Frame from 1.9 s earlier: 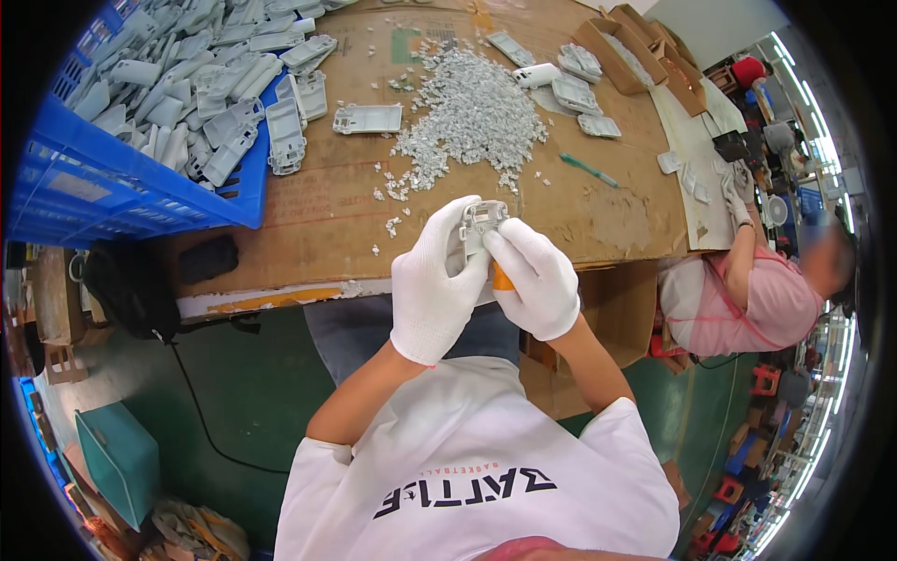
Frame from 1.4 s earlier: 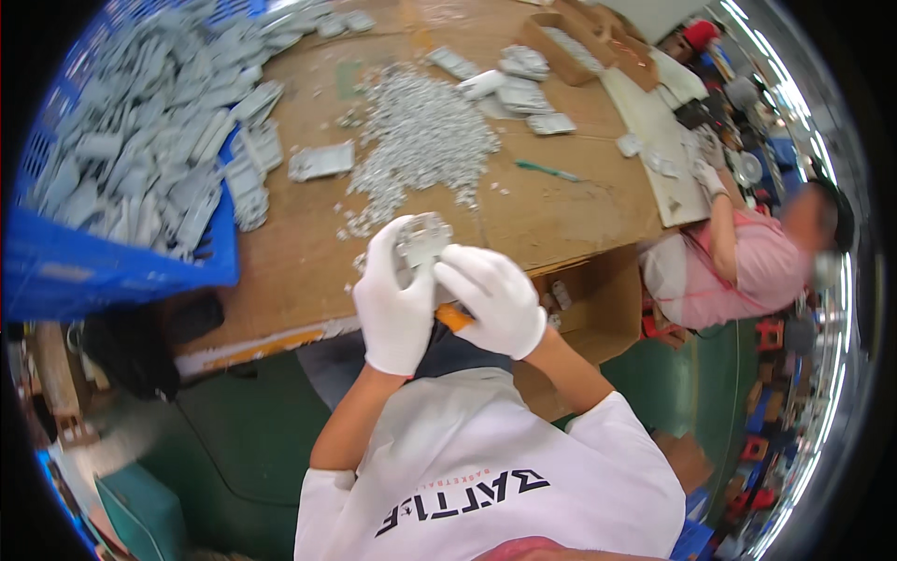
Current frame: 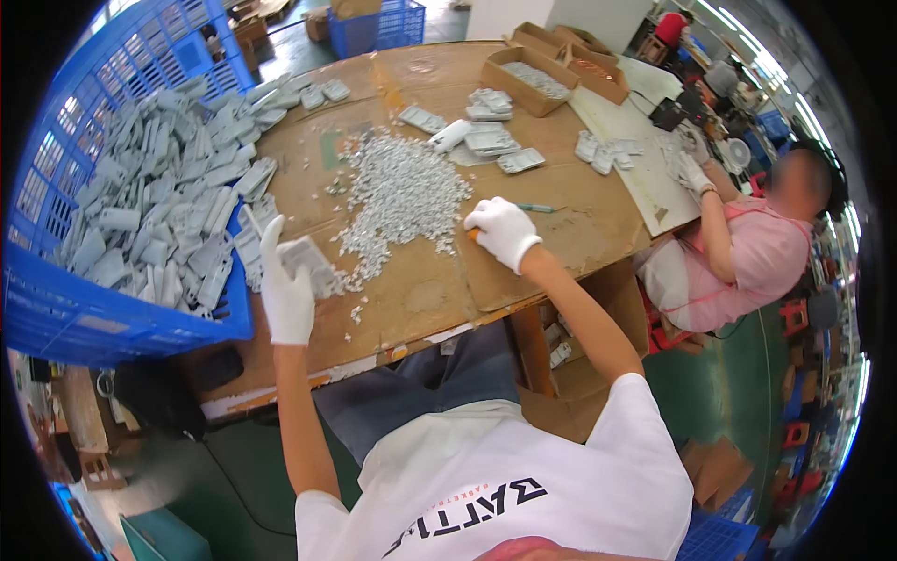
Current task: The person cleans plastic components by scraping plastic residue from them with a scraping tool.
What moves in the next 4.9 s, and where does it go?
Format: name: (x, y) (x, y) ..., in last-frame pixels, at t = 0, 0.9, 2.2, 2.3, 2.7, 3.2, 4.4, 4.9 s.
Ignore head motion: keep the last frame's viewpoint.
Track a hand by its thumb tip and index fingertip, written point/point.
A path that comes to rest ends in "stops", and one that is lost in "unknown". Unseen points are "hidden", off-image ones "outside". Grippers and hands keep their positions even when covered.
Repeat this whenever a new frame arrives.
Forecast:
grey plastic housing: (308, 266) (319, 297) (408, 307) (408, 306) (415, 303) (424, 298) (388, 284) (383, 286)
left hand: (298, 262)/(289, 230) (309, 304)/(308, 293) (412, 309)/(396, 268) (412, 309)/(395, 268) unknown
right hand: (476, 232)/(471, 228) (482, 221)/(471, 211) (473, 218)/(468, 207) (471, 215)/(467, 208) (482, 207)/(473, 205) (480, 214)/(469, 205) (407, 286)/(401, 275) (398, 277)/(401, 264)

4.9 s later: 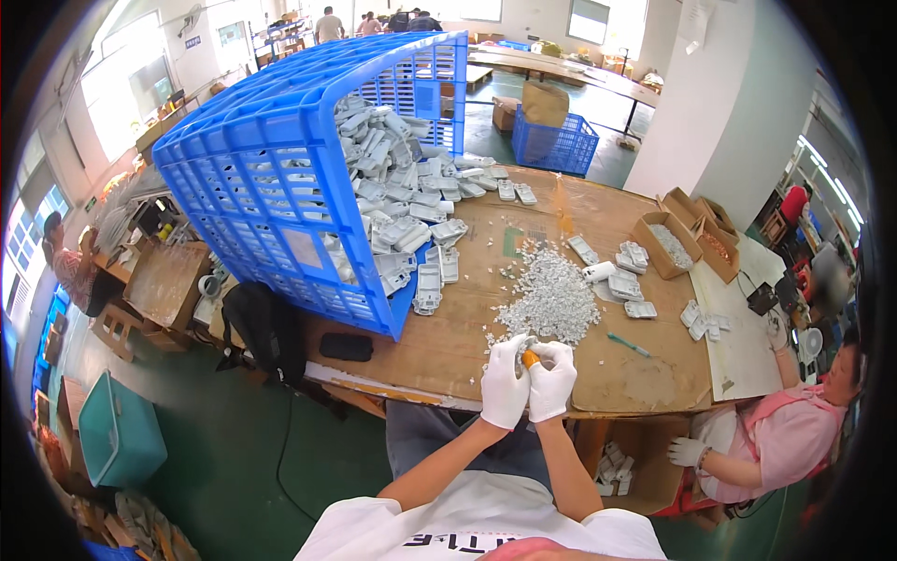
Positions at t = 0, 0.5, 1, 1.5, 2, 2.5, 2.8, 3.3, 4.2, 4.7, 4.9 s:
grey plastic housing: (523, 356) (521, 375) (518, 386) (511, 381) (474, 370) (476, 359) (507, 366) (534, 362) (509, 369) (515, 357) (515, 357)
left hand: (521, 365)/(520, 338) (523, 377)/(526, 355) (515, 390)/(522, 370) (508, 389)/(508, 367) (480, 372)/(476, 358) (479, 363)/(473, 347) (506, 365)/(507, 357) (541, 373)/(533, 352) (509, 370)/(505, 361) (512, 358)/(509, 352) (513, 355)/(511, 349)
right hand: (527, 358)/(534, 350) (526, 369)/(523, 362) (523, 382)/(520, 373) (519, 381)/(511, 371) (486, 366)/(480, 354) (482, 354)/(475, 347) (513, 358)/(504, 346) (541, 361)/(538, 349) (524, 374)/(516, 363) (528, 365)/(523, 348) (533, 377)/(530, 345)

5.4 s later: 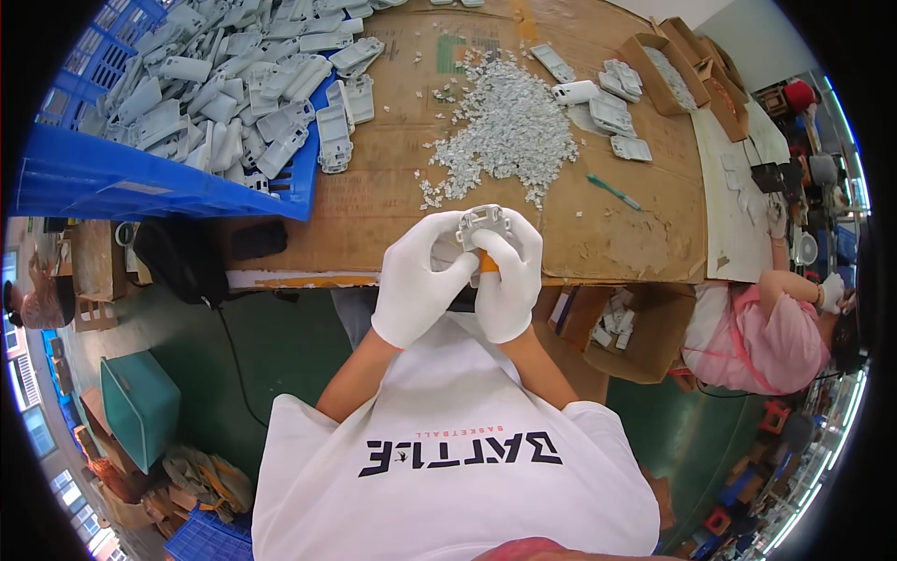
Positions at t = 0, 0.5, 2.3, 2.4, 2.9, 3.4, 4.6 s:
grey plastic housing: (479, 233) (473, 243) (480, 240) (481, 237) (583, 198) (723, 196) (725, 202)
grey plastic housing: (334, 139) (334, 139) (334, 139) (334, 139) (334, 139) (321, 128) (389, 176)
left hand: (465, 252)/(464, 223) (474, 265)/(474, 236) (475, 272)/(477, 240) (472, 265)/(474, 230) (474, 200)/(471, 155) (335, 146)/(342, 110) (376, 186)/(390, 172)
right hand: (483, 252)/(476, 233) (467, 270)/(466, 243) (491, 280)/(483, 253) (497, 282)/(507, 255) (566, 244)/(566, 228) (705, 202)/(713, 196) (539, 177)/(541, 174)

